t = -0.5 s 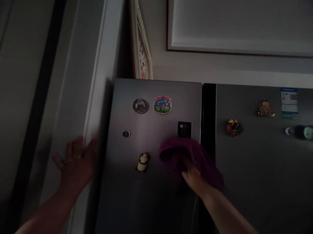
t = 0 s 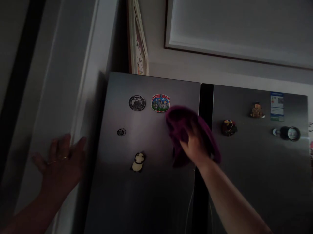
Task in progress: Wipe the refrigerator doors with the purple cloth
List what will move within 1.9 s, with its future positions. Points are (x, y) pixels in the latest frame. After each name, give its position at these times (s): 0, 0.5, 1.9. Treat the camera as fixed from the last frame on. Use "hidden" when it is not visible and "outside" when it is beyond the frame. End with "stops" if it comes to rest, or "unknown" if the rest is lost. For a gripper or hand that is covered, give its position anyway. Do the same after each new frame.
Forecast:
purple cloth: (190, 133) hidden (169, 97)

